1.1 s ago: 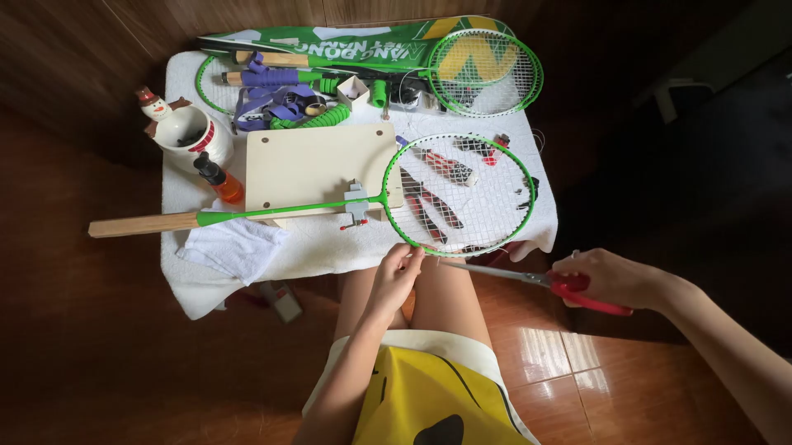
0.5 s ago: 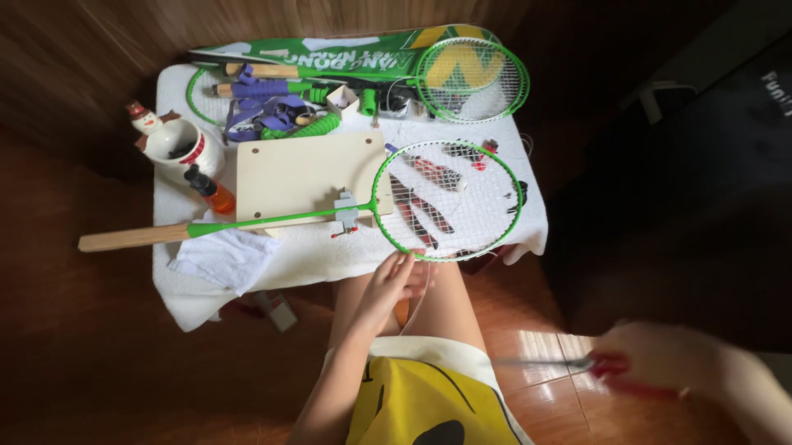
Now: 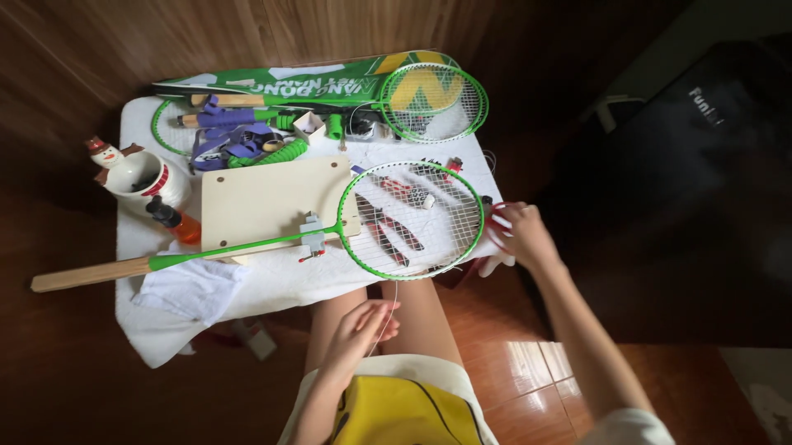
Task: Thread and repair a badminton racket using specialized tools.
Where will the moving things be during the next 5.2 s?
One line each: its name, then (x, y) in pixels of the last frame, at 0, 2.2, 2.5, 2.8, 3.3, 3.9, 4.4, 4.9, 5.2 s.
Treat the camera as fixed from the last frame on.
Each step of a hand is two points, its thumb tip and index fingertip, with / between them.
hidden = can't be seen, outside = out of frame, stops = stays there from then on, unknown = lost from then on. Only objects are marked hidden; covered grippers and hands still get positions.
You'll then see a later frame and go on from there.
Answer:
red-handled scissors: (493, 220) (454, 233) stops
white racket string: (389, 315) (401, 280) (391, 303) (395, 296) (317, 320) (254, 339) (378, 333) (386, 331) (369, 349)
left hand: (382, 308)/(397, 309) (398, 277)/(405, 293) (389, 311)/(402, 324) (387, 311)/(415, 316) unknown
right hand: (496, 233)/(499, 208) (667, 441)/(665, 397) (522, 229)/(528, 208) (458, 179)/(458, 187) (457, 179)/(458, 195) (442, 256)/(417, 227) (401, 326)/(382, 318) (429, 418)/(391, 393) (403, 318)/(375, 315)

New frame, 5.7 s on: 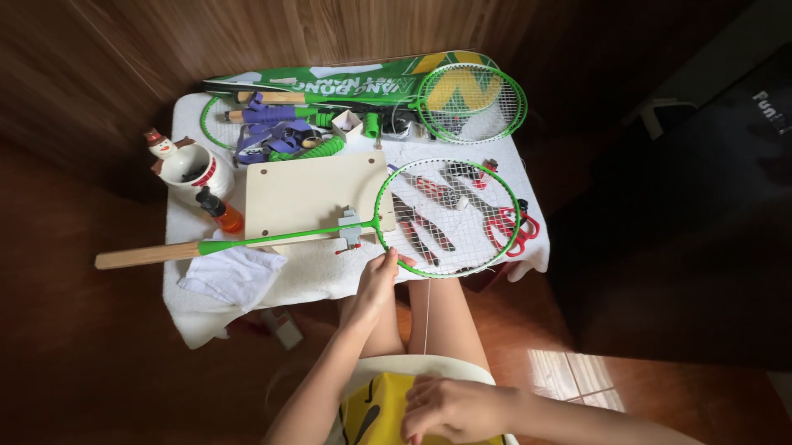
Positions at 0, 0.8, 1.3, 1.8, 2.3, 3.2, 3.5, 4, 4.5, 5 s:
white racket string: (427, 331) (410, 361) (421, 332) (430, 328) (405, 359) (415, 336) (421, 343) (402, 326) (413, 347) (421, 336)
right hand: (419, 442)/(417, 441) (423, 348)/(414, 344) (452, 326)/(423, 304) (426, 326)/(419, 320) (458, 341)/(432, 345) (433, 381)/(423, 372) (440, 313)/(425, 314) outside/(404, 444) (514, 200)/(493, 183) (431, 310)/(416, 314)

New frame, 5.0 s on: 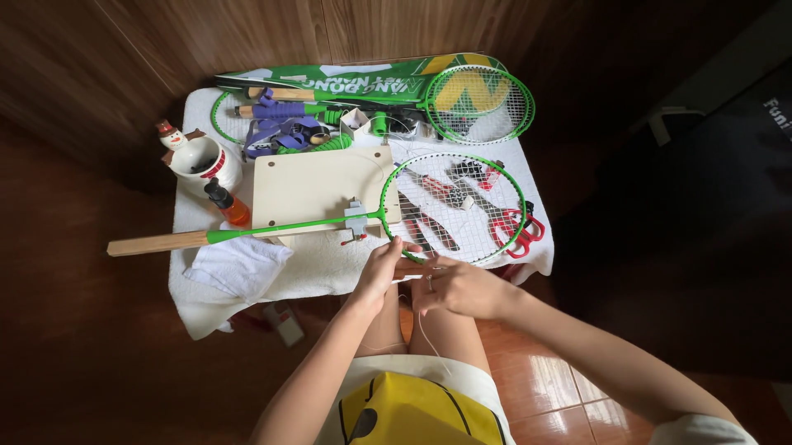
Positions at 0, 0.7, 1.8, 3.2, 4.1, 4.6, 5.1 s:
white racket string: (424, 334) (418, 327) (412, 329) (475, 302) (425, 335) (364, 323) (329, 328)
right hand: (435, 307)/(421, 310) (462, 290)/(429, 278) (465, 258)/(439, 230) (504, 271)/(447, 229) (433, 439)/(427, 423) (590, 323)/(565, 310) (426, 311)/(415, 311)

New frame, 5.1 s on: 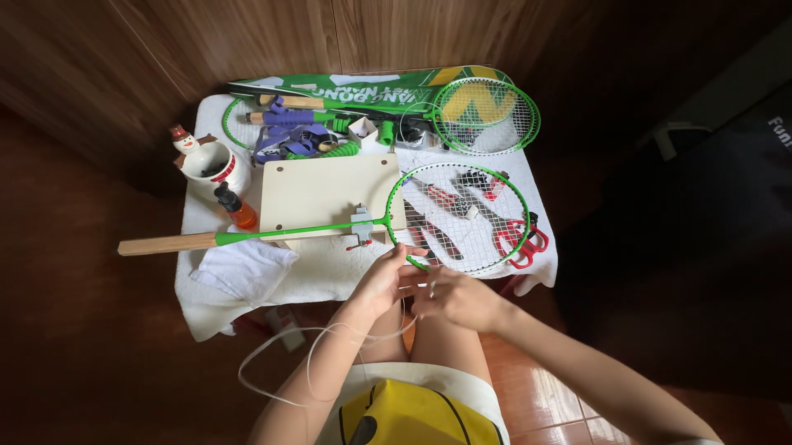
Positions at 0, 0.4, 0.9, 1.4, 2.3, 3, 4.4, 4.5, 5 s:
white racket string: (334, 329) (431, 335) (419, 349) (414, 325) (400, 336) (314, 347) (336, 322) stops
left hand: (400, 241)/(425, 253) (398, 239)/(422, 250) (401, 240)/(425, 250) (397, 239)/(421, 246) (398, 239)/(423, 247) (399, 257)/(424, 265) (409, 267)/(416, 291) (409, 267)/(416, 292) (406, 273)/(414, 297)
right hand: (431, 313)/(421, 312) outside/(389, 441) (448, 322)/(432, 323) outside (441, 325)/(434, 320) (461, 304)/(449, 292) (487, 230)/(460, 222) (471, 248)/(443, 249) (469, 247)/(436, 253)

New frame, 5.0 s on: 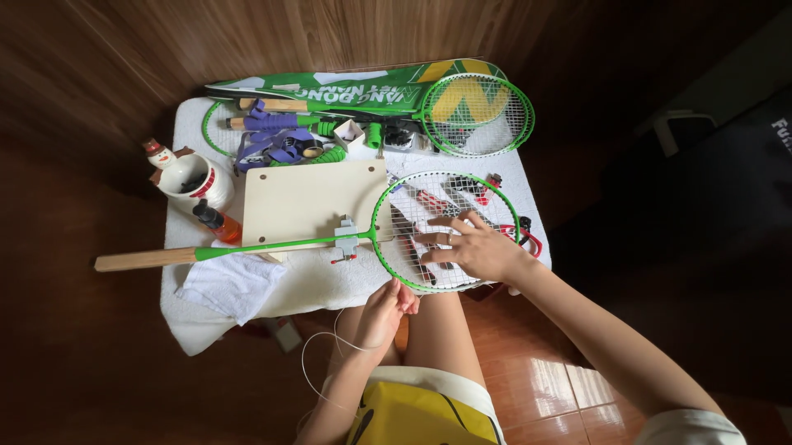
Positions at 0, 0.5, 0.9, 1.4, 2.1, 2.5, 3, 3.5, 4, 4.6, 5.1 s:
white racket string: (322, 335) (321, 334) (318, 334) (319, 331) (321, 327) (320, 328) (315, 353) (399, 360) (420, 344) (519, 340) (488, 341)
left hand: (393, 280)/(402, 304) (396, 280)/(404, 304) (395, 280)/(404, 305) (395, 279)/(402, 303) (396, 279)/(404, 303) (395, 278)/(402, 303) (398, 315)/(404, 329) outside (391, 393)/(388, 380) (269, 366)/(277, 358) (374, 379)/(364, 370)
right hand: (458, 252)/(424, 259) (460, 240)/(424, 240) (456, 229)/(420, 237) (437, 211)/(419, 203) (444, 211)/(423, 212) (446, 230)/(421, 229) (472, 279)/(449, 262) (478, 329)/(469, 328) (451, 391)/(447, 332) (638, 330)/(659, 299) (532, 325)/(511, 324)

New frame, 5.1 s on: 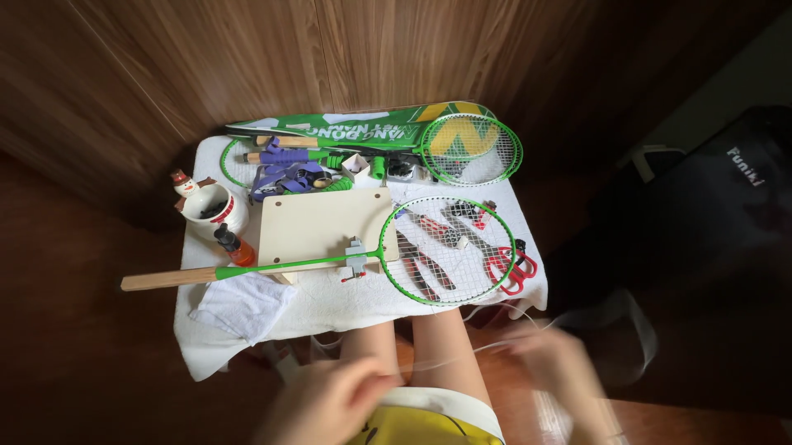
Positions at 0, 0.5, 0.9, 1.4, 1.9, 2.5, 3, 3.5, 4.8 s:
white racket string: (495, 346) (497, 328) (488, 327) (492, 354) (498, 335) (476, 331) (504, 342) (468, 345) (469, 340)
left hand: (390, 382)/(380, 374) (352, 368)/(346, 356) (341, 381)/(340, 367) (353, 362)/(351, 347) (320, 369)/(325, 364) (452, 368)/(438, 368) (309, 371)/(311, 365) (388, 319)/(421, 316) (385, 343)/(391, 337)
right hand: (535, 333)/(515, 334) (609, 324)/(623, 300) (589, 316)/(585, 317) (577, 321)/(575, 289) (639, 316)/(621, 312) (479, 376)/(462, 336) (583, 327)/(570, 318) (466, 387)/(451, 374) (425, 320)/(405, 325)

